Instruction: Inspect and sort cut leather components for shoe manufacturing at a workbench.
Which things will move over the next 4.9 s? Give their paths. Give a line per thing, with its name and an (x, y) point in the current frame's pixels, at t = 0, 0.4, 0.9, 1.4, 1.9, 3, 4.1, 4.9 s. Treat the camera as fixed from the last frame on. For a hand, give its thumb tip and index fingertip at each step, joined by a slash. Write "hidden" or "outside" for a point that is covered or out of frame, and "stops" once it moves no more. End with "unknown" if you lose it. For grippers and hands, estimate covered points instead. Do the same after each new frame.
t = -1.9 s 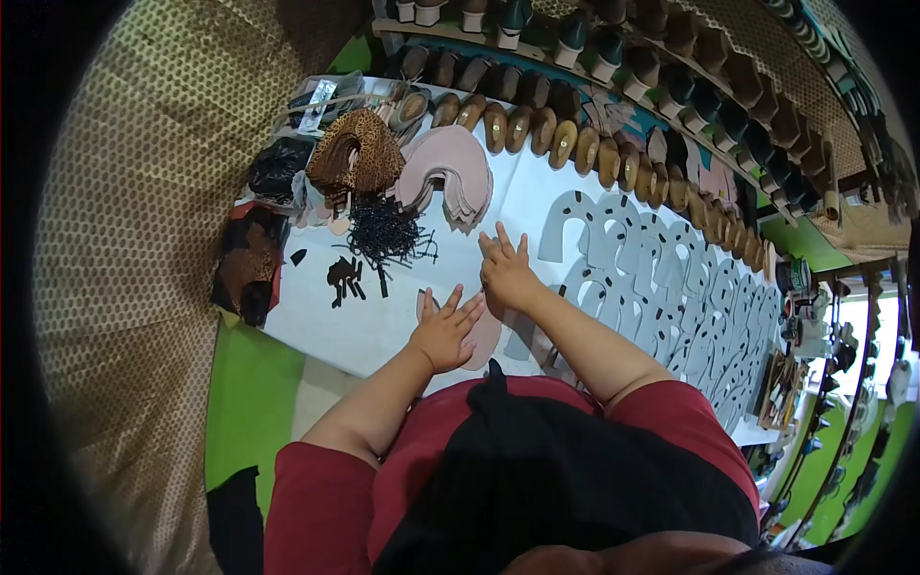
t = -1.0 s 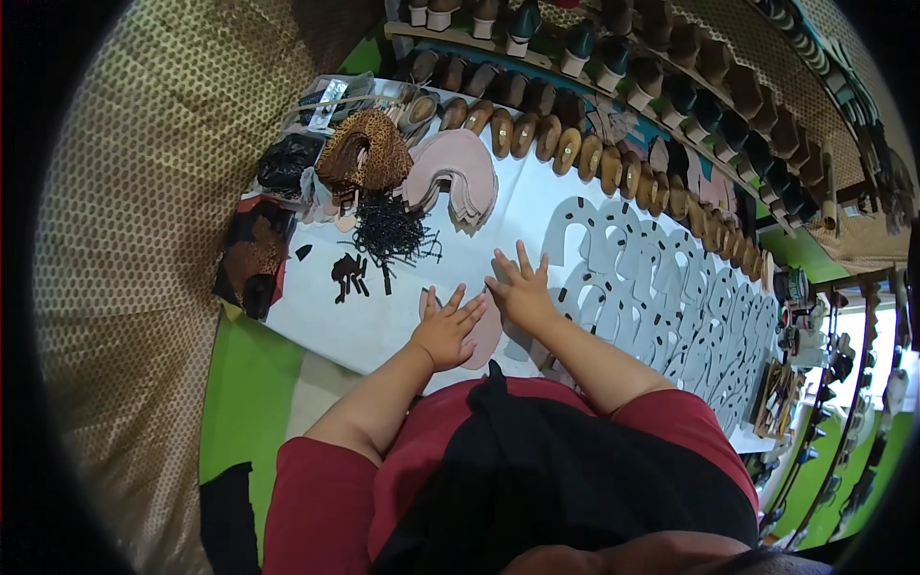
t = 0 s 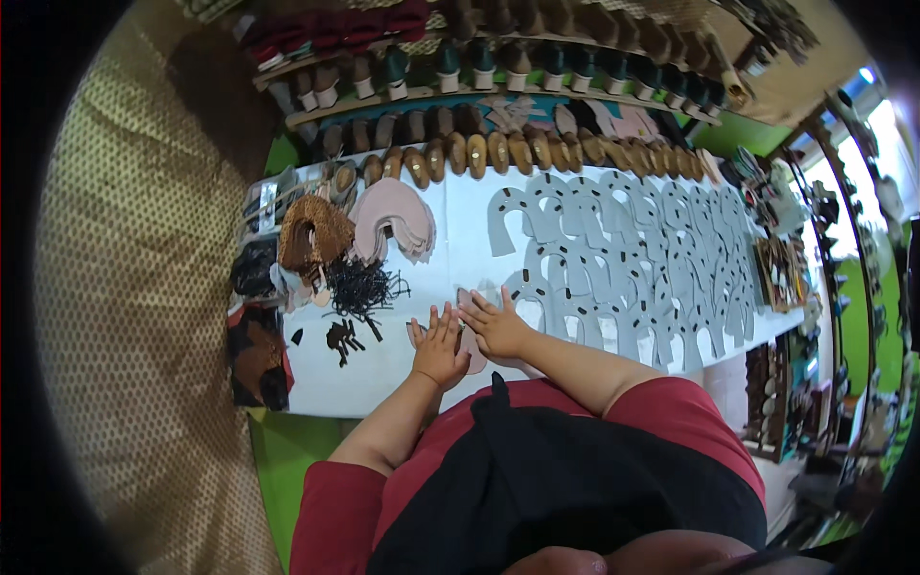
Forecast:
left hand: (468, 353)/(455, 311) (393, 363)/(380, 326) (357, 370)/(341, 332) (363, 373)/(346, 334) stops
right hand: (479, 334)/(461, 311) (474, 336)/(461, 309) (462, 339)/(465, 304) (462, 343)/(469, 302) unknown

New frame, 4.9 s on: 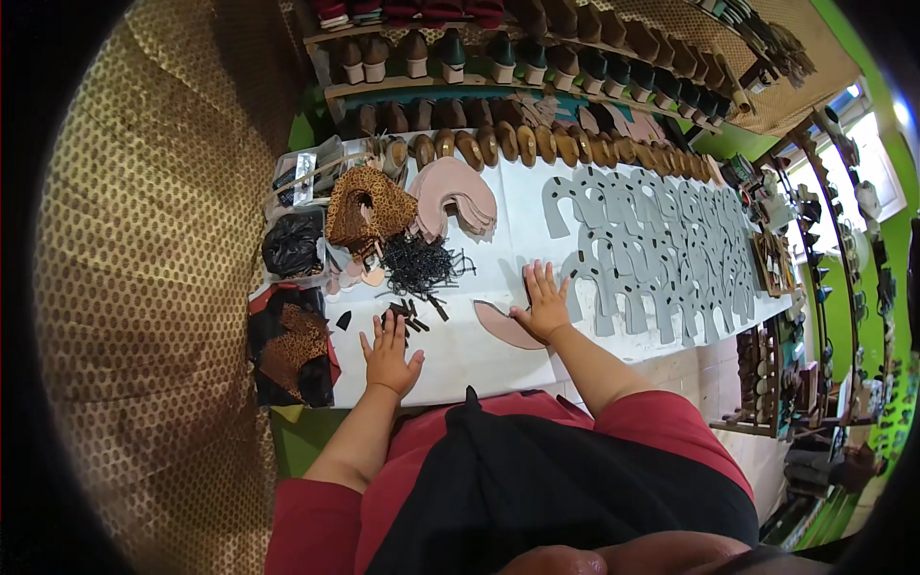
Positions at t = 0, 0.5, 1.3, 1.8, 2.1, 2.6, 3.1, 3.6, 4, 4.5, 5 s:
right hand: (510, 310)/(527, 267) (520, 299)/(531, 264) (534, 292)/(538, 261) (580, 324)/(597, 294) unknown

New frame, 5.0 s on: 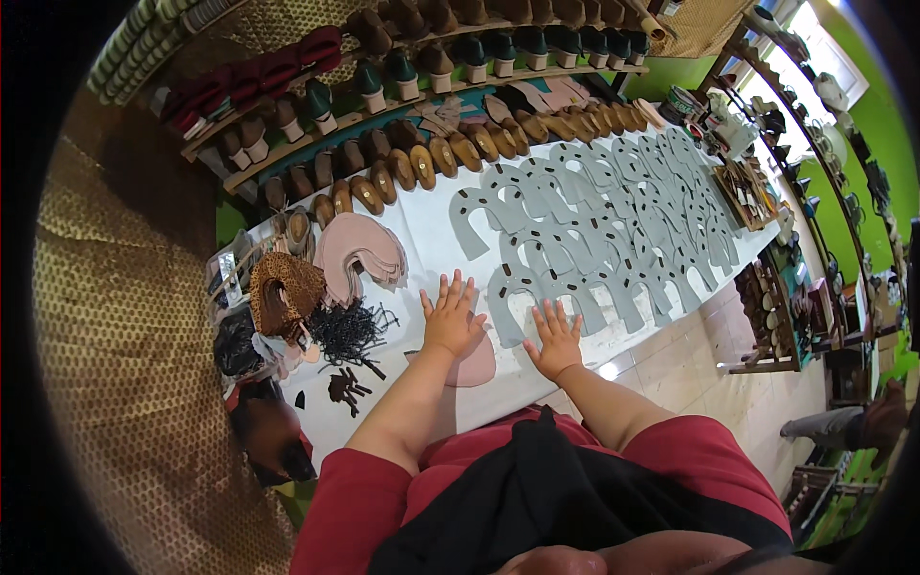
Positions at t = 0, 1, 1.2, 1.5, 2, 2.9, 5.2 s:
right hand: (527, 344)/(536, 308) (526, 342)/(536, 307) (528, 343)/(537, 307) (524, 345)/(534, 308) (527, 343)/(537, 306) (528, 342)/(538, 306) (497, 371)/(477, 362)

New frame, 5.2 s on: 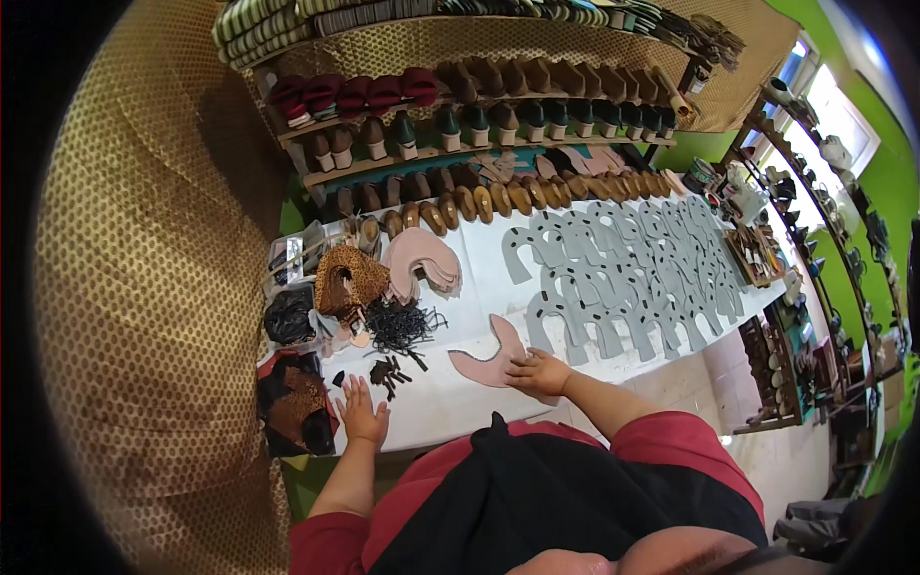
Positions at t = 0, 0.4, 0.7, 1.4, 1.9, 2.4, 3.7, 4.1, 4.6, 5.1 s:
pink U-shaped leather piece: (499, 369) (499, 361) (494, 251) (488, 258) (496, 265) stops
pink U-shaped leather piece: (418, 243) (418, 243) (418, 243) (418, 243) (409, 247) (415, 251) (499, 337) (489, 359) (472, 372) (472, 372)
right hand: (523, 384)/(507, 373) (517, 348)/(509, 342) (509, 246)/(499, 240) (490, 276)/(489, 268) (423, 249)/(418, 229) (437, 257)/(438, 247) (500, 365)/(496, 359) (491, 387)/(488, 377) (473, 351)/(470, 322) (469, 351)/(467, 321)

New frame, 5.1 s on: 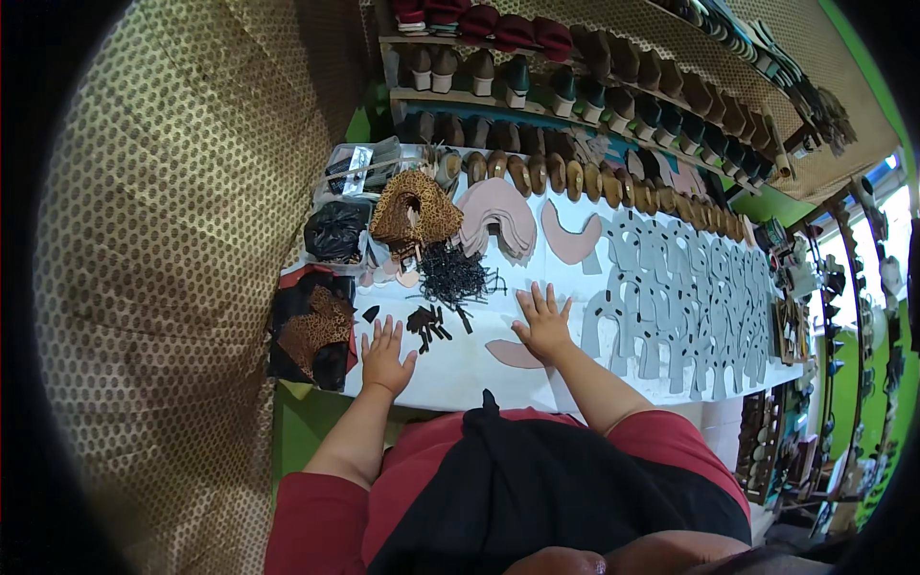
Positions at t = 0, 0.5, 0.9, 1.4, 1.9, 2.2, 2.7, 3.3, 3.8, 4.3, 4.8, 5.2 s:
pink U-shaped leather piece: (526, 356) (526, 356) (526, 356) (542, 356) (541, 359) (549, 358) stops
thin black strip: hidden hidden hidden hidden hidden hidden hidden hidden (489, 268) (500, 238) (552, 254) (573, 315)
right hand: (514, 324)/(521, 292) (525, 335)/(531, 300) (563, 363)/(554, 343) (566, 354)/(561, 344) (545, 343)/(543, 329) (513, 306)/(511, 297) (503, 289)/(505, 281) (509, 288)/(506, 281) (496, 265)/(496, 260) (503, 217)/(504, 216) (573, 227)/(569, 226) (587, 284)/(584, 282)

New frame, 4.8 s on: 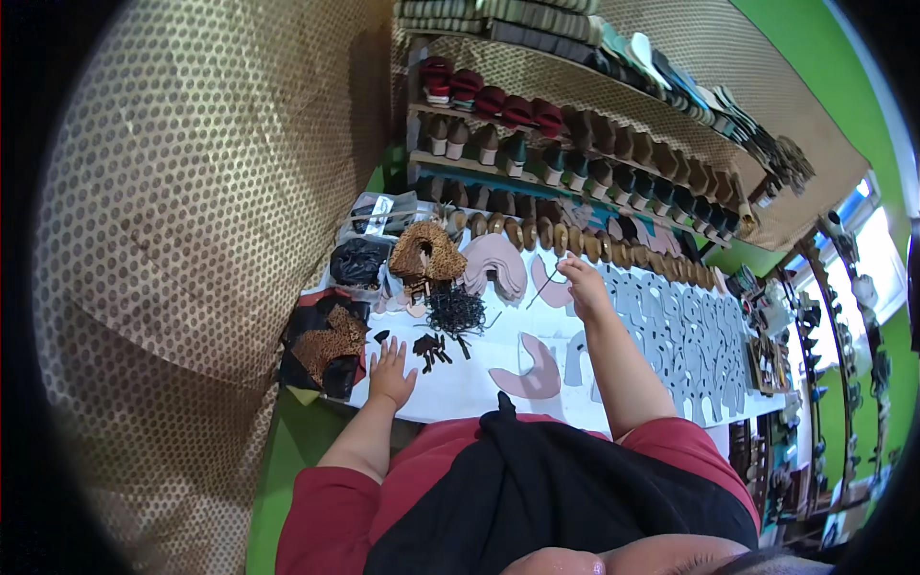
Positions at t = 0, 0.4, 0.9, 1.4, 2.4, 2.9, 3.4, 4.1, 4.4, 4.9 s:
thin black strip: (542, 289) (559, 331) (582, 375) (609, 372) (597, 366) (614, 366) (627, 352) (536, 379) (544, 373) (542, 369)
left hand: (415, 371)/(404, 343) (462, 328)/(461, 307) (580, 341)/(577, 330) (601, 350)/(599, 346) (597, 344)/(592, 345) (598, 343)/(592, 336) (483, 363)/(458, 351) (486, 390)/(463, 361) unknown
right hand: (559, 267)/(556, 266) (570, 305)/(567, 305) (591, 352)/(587, 346) (612, 354)/(606, 351) (604, 353)/(607, 344) (614, 346)/(615, 339) (626, 335)/(626, 328) (520, 380)/(519, 376) (493, 377)/(493, 375) (492, 377)/(491, 376)

